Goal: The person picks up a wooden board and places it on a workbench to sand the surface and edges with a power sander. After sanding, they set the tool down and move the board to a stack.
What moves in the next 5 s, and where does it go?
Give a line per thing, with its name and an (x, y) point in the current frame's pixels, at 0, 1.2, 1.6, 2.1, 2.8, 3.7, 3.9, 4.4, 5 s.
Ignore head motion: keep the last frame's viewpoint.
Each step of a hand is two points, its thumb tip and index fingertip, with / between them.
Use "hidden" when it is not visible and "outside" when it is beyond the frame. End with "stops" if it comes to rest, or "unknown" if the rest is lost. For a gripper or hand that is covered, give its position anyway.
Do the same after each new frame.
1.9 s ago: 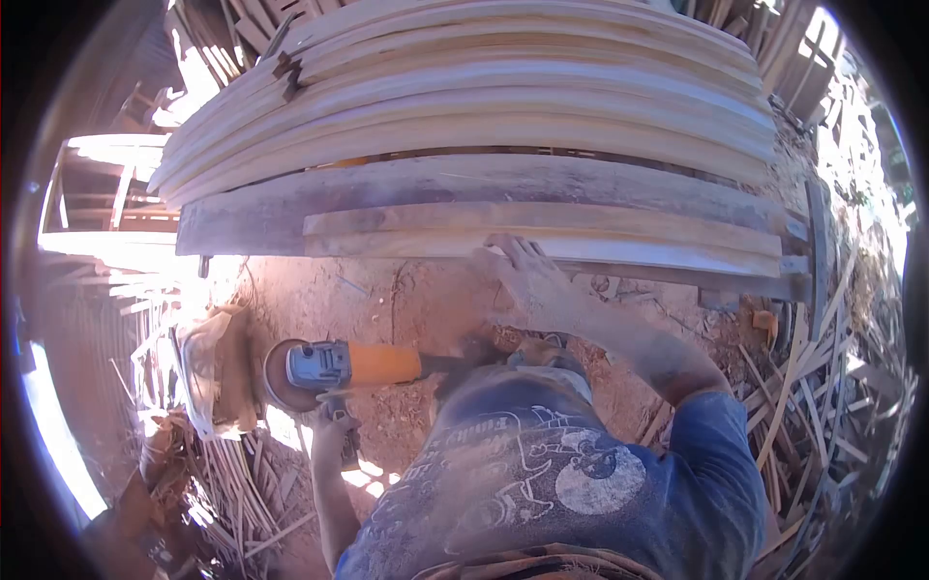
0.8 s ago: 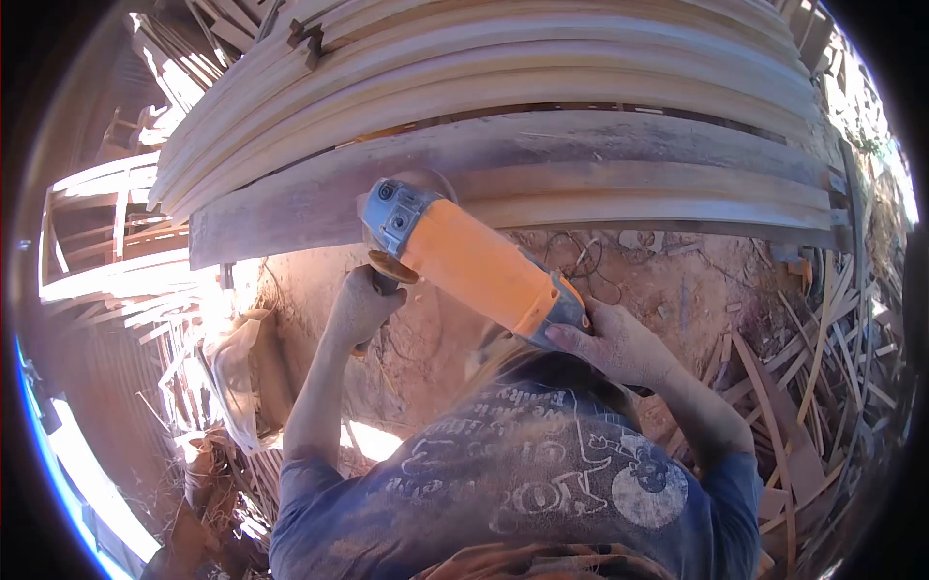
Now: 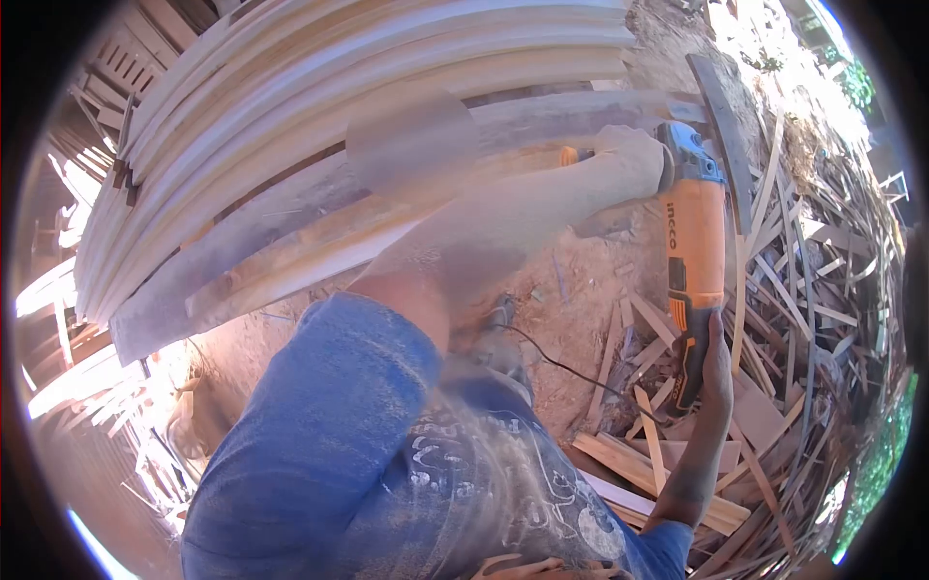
orange and gray power sander: (697, 244) (236, 327) (530, 280) (639, 255) (213, 333) (288, 337) (219, 337) (230, 339) (232, 333)
left hand: (641, 179)/(639, 173) (211, 333)/(208, 326) (439, 234)/(443, 227) (568, 191)/(570, 182) (192, 346)/(189, 340) (236, 309)/(232, 296) (193, 340)/(192, 333) (198, 341)/(195, 335) (198, 324)/(194, 315)
right hand: (713, 314)/(684, 330) (255, 374)/(293, 340) (564, 358)/(568, 337) (670, 324)/(641, 340) (239, 364)/(257, 347) (353, 393)/(366, 392) (255, 372)/(278, 367) (265, 380)/(292, 358) (270, 380)/(293, 367)

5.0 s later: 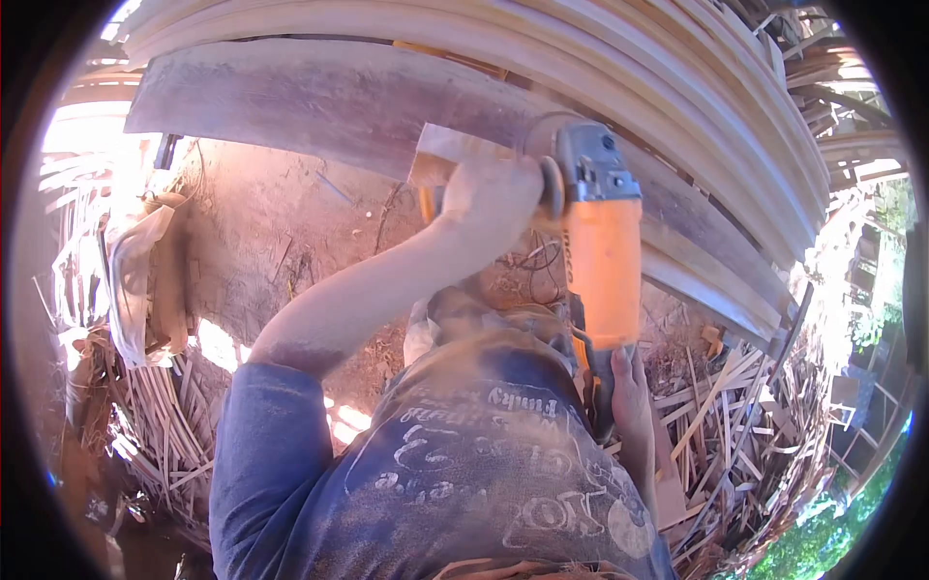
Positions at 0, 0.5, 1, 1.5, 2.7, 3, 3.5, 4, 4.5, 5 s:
orange and gray power sander: (604, 273) (577, 268) (735, 367) (768, 388) (727, 351) (762, 379) (766, 381) (729, 332) (772, 386) (715, 342)
left hand: (514, 201)/(515, 183) (500, 222)/(489, 209) (730, 316)/(727, 311) (774, 342)/(774, 339) (705, 309)/(698, 301) (764, 338)/(762, 334) (769, 339)/(770, 332) (699, 312)/(697, 300) (776, 344)/(776, 341) (695, 296)/(694, 287)
right hand: (616, 351)/(607, 339) (617, 345)/(621, 313) (724, 413)/(707, 403) (755, 422)/(737, 420) (728, 400)/(716, 382) (750, 418)/(734, 412) (754, 417)/(737, 416) (751, 388)/(737, 364) (758, 423)/(741, 422) (714, 386)/(695, 382)

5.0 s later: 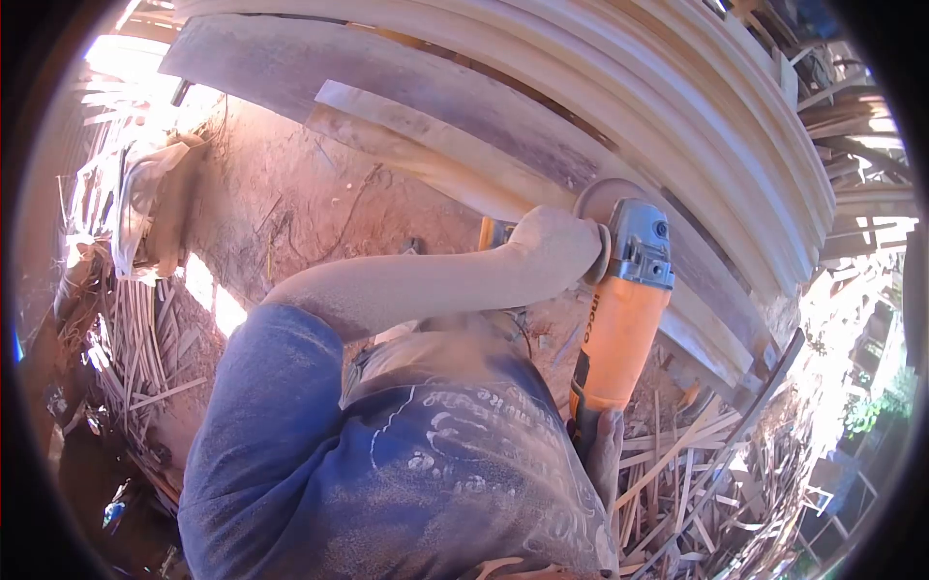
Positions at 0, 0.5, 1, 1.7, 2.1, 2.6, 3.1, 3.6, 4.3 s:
orange and gray power sander: (617, 344) (398, 190) (476, 285) (332, 150) (438, 242) (397, 230) (344, 246) (583, 405) (691, 463)
left hand: (577, 265)/(578, 256) (327, 139)/(330, 129) (406, 194)/(413, 187) (273, 131)/(274, 120) (367, 161)/(371, 155) (342, 163)/(344, 157) (285, 226)/(279, 220) (547, 367)/(529, 348) (697, 416)/(697, 413)
right hand: (615, 408)/(597, 400) (424, 270)/(434, 269) (482, 368)/(487, 362) (352, 220)/(377, 223) (468, 341)/(459, 343) (403, 315)/(419, 313) (352, 329)/(411, 299) (573, 470)/(583, 444) (665, 499)/(654, 490)

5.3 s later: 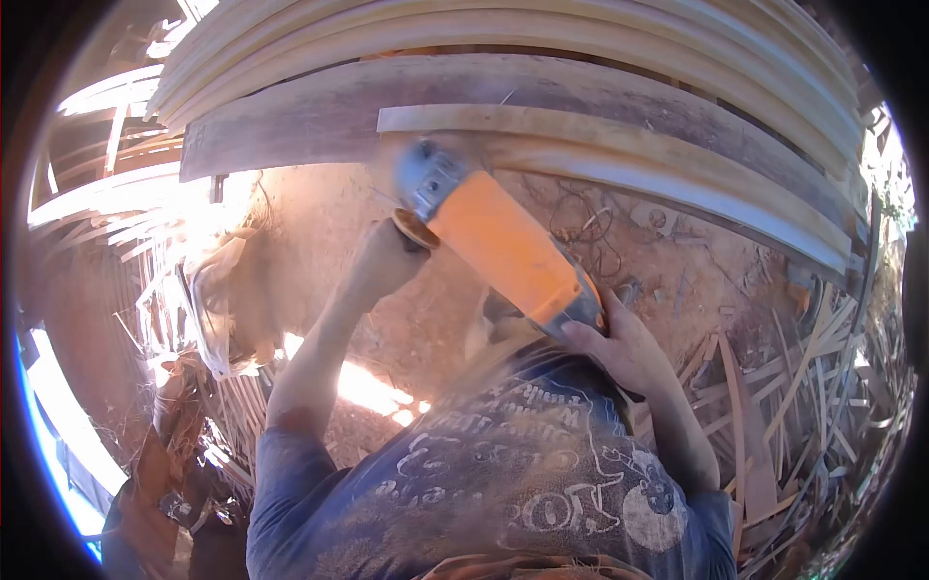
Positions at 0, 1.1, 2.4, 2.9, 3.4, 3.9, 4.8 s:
orange and gray power sander: (505, 252) (593, 299) (713, 313) (832, 356) (802, 350) (740, 311) (786, 342)
left hand: (428, 244)/(421, 242) (512, 261)/(504, 253) (661, 285)/(641, 270) (822, 314)/(818, 309) (787, 312)/(779, 303) (692, 292)/(674, 284) (759, 313)/(748, 301)
right hand: (567, 327)/(587, 288) (616, 376)/(629, 342) (728, 390)/(729, 359) (826, 405)/(814, 395) (798, 403)/(797, 381) (772, 381)/(770, 344) (795, 396)/(784, 369)

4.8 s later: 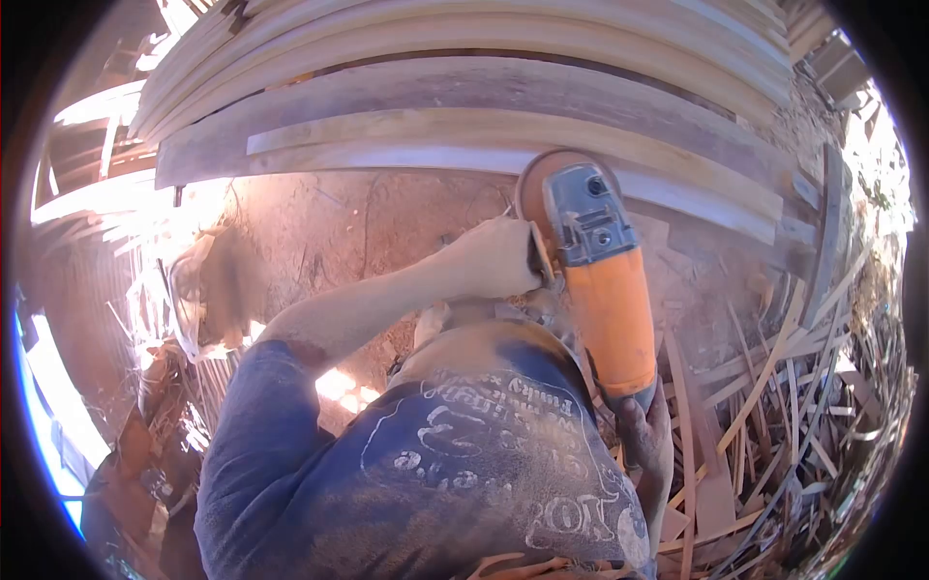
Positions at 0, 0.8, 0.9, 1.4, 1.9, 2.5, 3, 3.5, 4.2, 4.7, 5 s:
orange and gray power sander: (611, 322) (234, 215) (239, 237) (264, 280) (263, 270) (264, 258) (323, 226) (661, 235) (802, 296) (416, 153) (312, 143)
long pale wooden board: (544, 148) (544, 148) (544, 148) (526, 153) (525, 120) (578, 120) (587, 128) stops
left hand: (539, 279)/(534, 267) (223, 245)/(227, 237) (227, 269)/(231, 261) (244, 319)/(243, 317) (241, 305)/(241, 303) (235, 299)/(235, 302) (264, 246)/(263, 241) (576, 186)/(563, 177) (771, 201)/(773, 188) (333, 141)/(330, 129) (261, 158)/(264, 148)
right hand: (626, 400)/(639, 363) (234, 244)/(284, 224) (240, 256)/(288, 234) (476, 165)/(480, 98) (439, 123)/(466, 79) (581, 135)/(598, 91) (365, 273)/(404, 269) (690, 353)/(691, 324) (786, 370)/(763, 365) (446, 234)/(483, 218) (325, 193)/(386, 172)

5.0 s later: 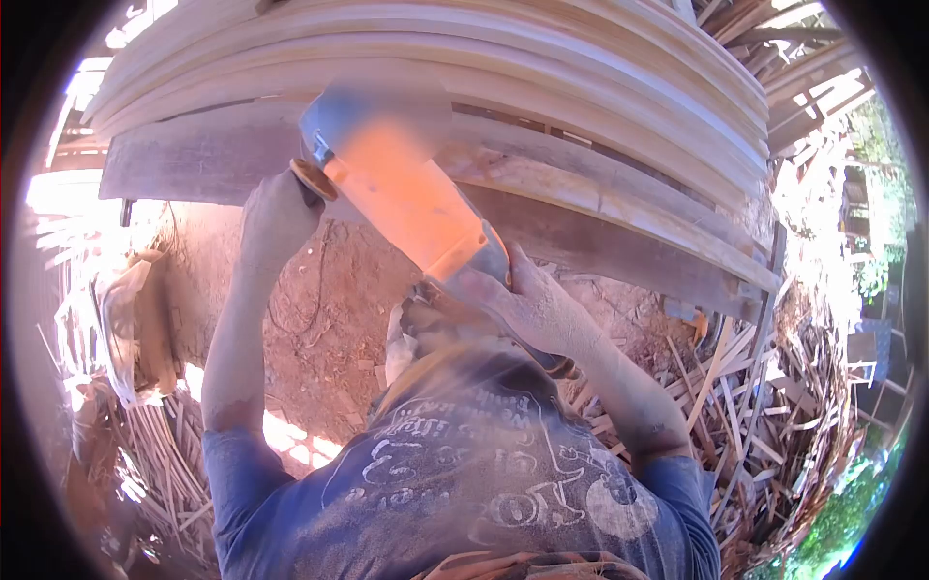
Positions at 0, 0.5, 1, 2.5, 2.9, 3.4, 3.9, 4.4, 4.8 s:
orange and gray power sander: (417, 203) (707, 339) (777, 345) (635, 327) (439, 217) (562, 293) (452, 231) (554, 308) (628, 314)
left hand: (317, 199)/(319, 186) (669, 285)/(662, 276) (772, 291)/(773, 287) (574, 239)/(579, 233) (339, 176)/(337, 170) (472, 214)/(473, 205) (354, 188)/(348, 173) (458, 250)/(450, 237) (571, 223)/(576, 208)
right hand: (474, 282)/(500, 256) (713, 394)/(692, 379) (775, 389)/(749, 395) (641, 403)/(604, 403) (491, 301)/(487, 299) (597, 375)/(574, 376) (490, 316)/(502, 299) (580, 380)/(580, 360) (629, 390)/(605, 385)

